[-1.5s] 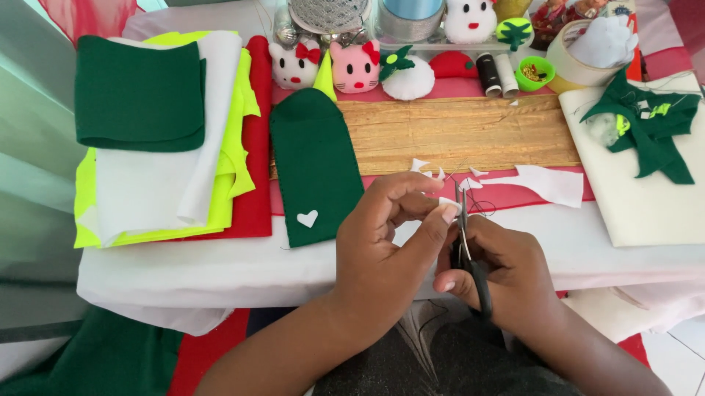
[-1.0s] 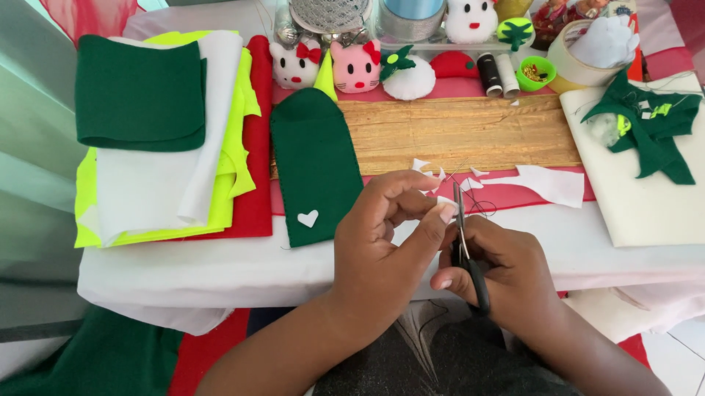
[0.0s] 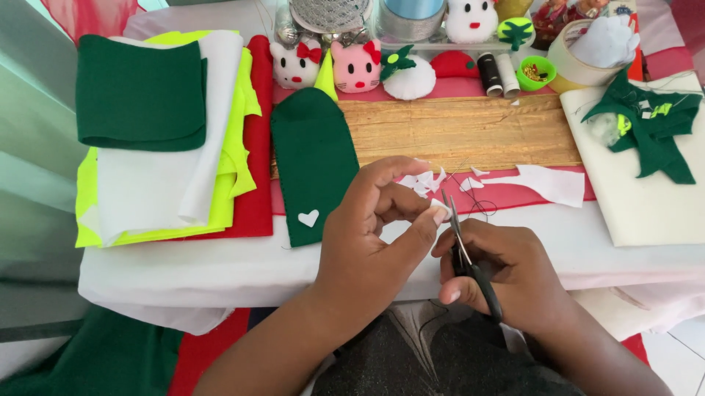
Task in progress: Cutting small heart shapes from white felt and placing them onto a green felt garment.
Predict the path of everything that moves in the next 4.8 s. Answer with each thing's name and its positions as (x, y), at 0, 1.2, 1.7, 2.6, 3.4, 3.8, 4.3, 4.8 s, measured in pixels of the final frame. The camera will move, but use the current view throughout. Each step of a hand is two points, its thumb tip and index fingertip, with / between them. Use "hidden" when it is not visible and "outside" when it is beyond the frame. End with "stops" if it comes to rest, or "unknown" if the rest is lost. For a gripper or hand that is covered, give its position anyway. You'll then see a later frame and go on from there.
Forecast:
black-handled scissors: (464, 255) (460, 264) (458, 264) (462, 268) (462, 254) (513, 222) stops
small white felt heart: (441, 209) (431, 217) (425, 216) (429, 220) (428, 218) (444, 204) (455, 219) (451, 239)
left hand: (438, 214)/(422, 172) (427, 224)/(413, 158) (424, 223)/(412, 153) (426, 228)/(416, 160) (426, 227)/(418, 164) (438, 209)/(436, 196) (452, 225)/(445, 206) (426, 219)/(429, 205)
right hand: (442, 295)/(445, 266) (437, 303)/(441, 269) (426, 297)/(439, 264) (439, 307)/(442, 271) (435, 290)/(442, 263) (463, 237)/(477, 213) (462, 231)/(480, 204) (459, 239)/(480, 218)

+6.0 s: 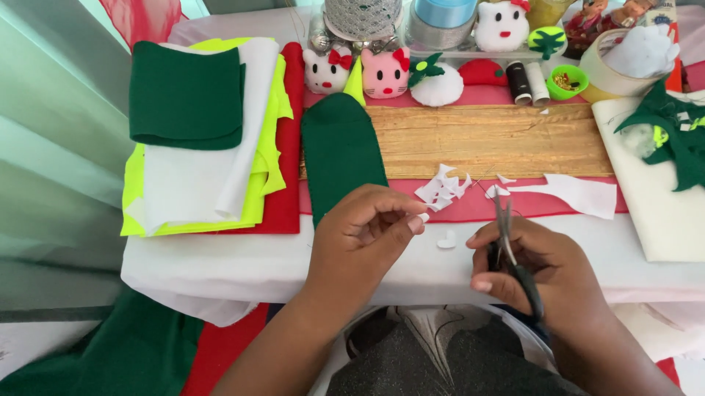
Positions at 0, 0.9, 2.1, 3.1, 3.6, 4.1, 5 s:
black-handled scissors: (509, 255) (486, 275) (487, 278) (488, 276) (489, 279) (493, 282) (488, 278)
small white felt heart: (422, 218) (436, 219) stops
left hand: (419, 221)/(422, 210) (435, 225)/(422, 184) (434, 228)/(424, 176) stops
right hand: (471, 282)/(473, 252) (456, 311)/(467, 272) (454, 314)/(467, 277) (458, 313)/(469, 278) (453, 308)/(467, 277) (459, 315)/(469, 278) (454, 309)/(469, 277)

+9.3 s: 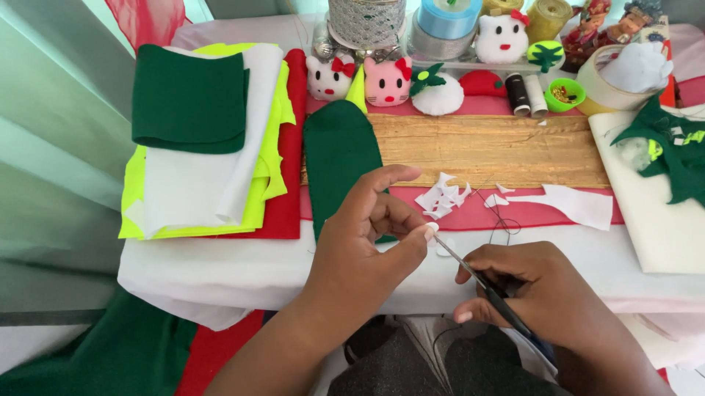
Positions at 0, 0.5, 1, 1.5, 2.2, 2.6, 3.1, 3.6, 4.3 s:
black-handled scissors: (486, 288) (483, 285) (483, 286) (484, 286) (534, 237) (511, 231) (542, 227) (536, 233) (572, 229)
small white felt heart: (432, 227) (429, 226) (430, 228) (431, 227) (452, 229) (463, 240) (404, 214) (352, 211) (352, 211)
left hand: (430, 231)/(418, 177) (430, 228)/(413, 178) (429, 231)/(415, 178) (431, 231)/(417, 177) (450, 232)/(441, 198) (464, 248)/(461, 208) (399, 216)/(410, 196) (320, 200)/(329, 173) (339, 208)/(347, 190)
right hand: (451, 316)/(464, 287) (451, 315)/(463, 285) (449, 315)/(463, 286) (450, 314)/(463, 286) (484, 250)/(505, 223) (466, 248)/(484, 227) (491, 238)/(515, 221) (486, 246)/(505, 228) (528, 241)/(543, 219)

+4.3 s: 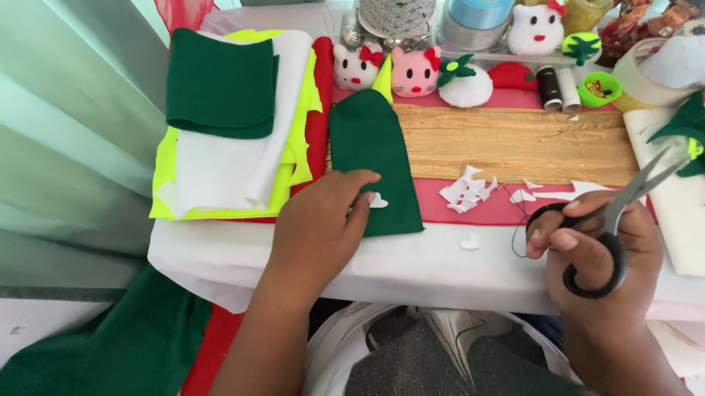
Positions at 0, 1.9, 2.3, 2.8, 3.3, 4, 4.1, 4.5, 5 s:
black-handled scissors: (606, 225) (684, 226) (621, 199) (605, 208) (548, 292) (524, 267) (523, 264) (533, 260) (530, 255)
white felt scrap with a long tail: (582, 190) (582, 190) (601, 193) (526, 201) (487, 177) (507, 192) (504, 191) (511, 192) (501, 192)
left hand: (365, 197)/(373, 180) (470, 243)/(463, 237) (475, 249)/(471, 239) (517, 236)/(502, 187) (463, 205)/(464, 184) (476, 221)/(477, 214) (473, 218)/(477, 203) (473, 220)/(483, 196) (472, 221)/(490, 202)
right hand: (558, 236)/(575, 215) (651, 211)/(677, 196) (626, 202)/(627, 188) (550, 211)/(581, 187) (512, 308)/(517, 268) (485, 292)/(494, 263) (486, 290)/(495, 261) (495, 281)/(505, 258) (494, 276)/(504, 256)

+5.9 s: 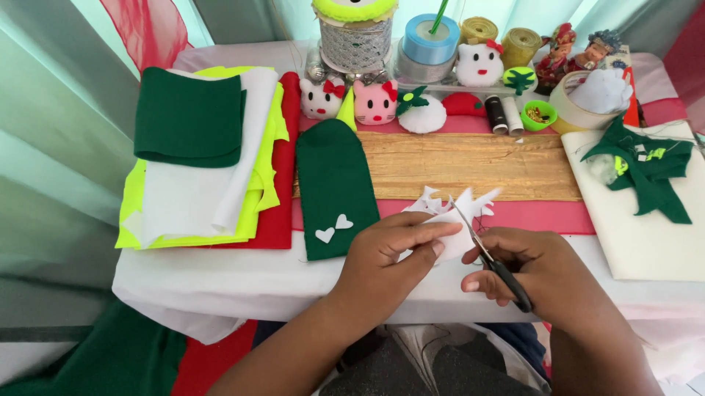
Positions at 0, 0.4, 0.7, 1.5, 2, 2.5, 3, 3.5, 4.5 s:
black-handled scissors: (490, 261) (530, 250) (509, 243) (522, 241) (521, 240) (520, 234) (553, 234) (536, 241) (525, 263)
small white felt square: hidden (452, 241) (459, 238) (465, 241) (468, 241) (469, 242) (490, 245) (481, 251) (527, 203)
left hand: (438, 244)/(457, 227) (448, 248)/(454, 207) (454, 252)/(462, 220) (462, 254)/(468, 224) (462, 251)/(455, 249) (467, 252)/(456, 254) (434, 225)/(441, 214) (481, 273)/(470, 250) (433, 234)/(434, 196)
right hand: (462, 286)/(468, 266) (478, 255)/(495, 237) (465, 247)/(482, 228) (476, 245)/(500, 219) (475, 238)/(498, 217) (478, 243)/(493, 214) (505, 237)/(528, 219) (490, 239)/(512, 225) (487, 277)/(498, 245)

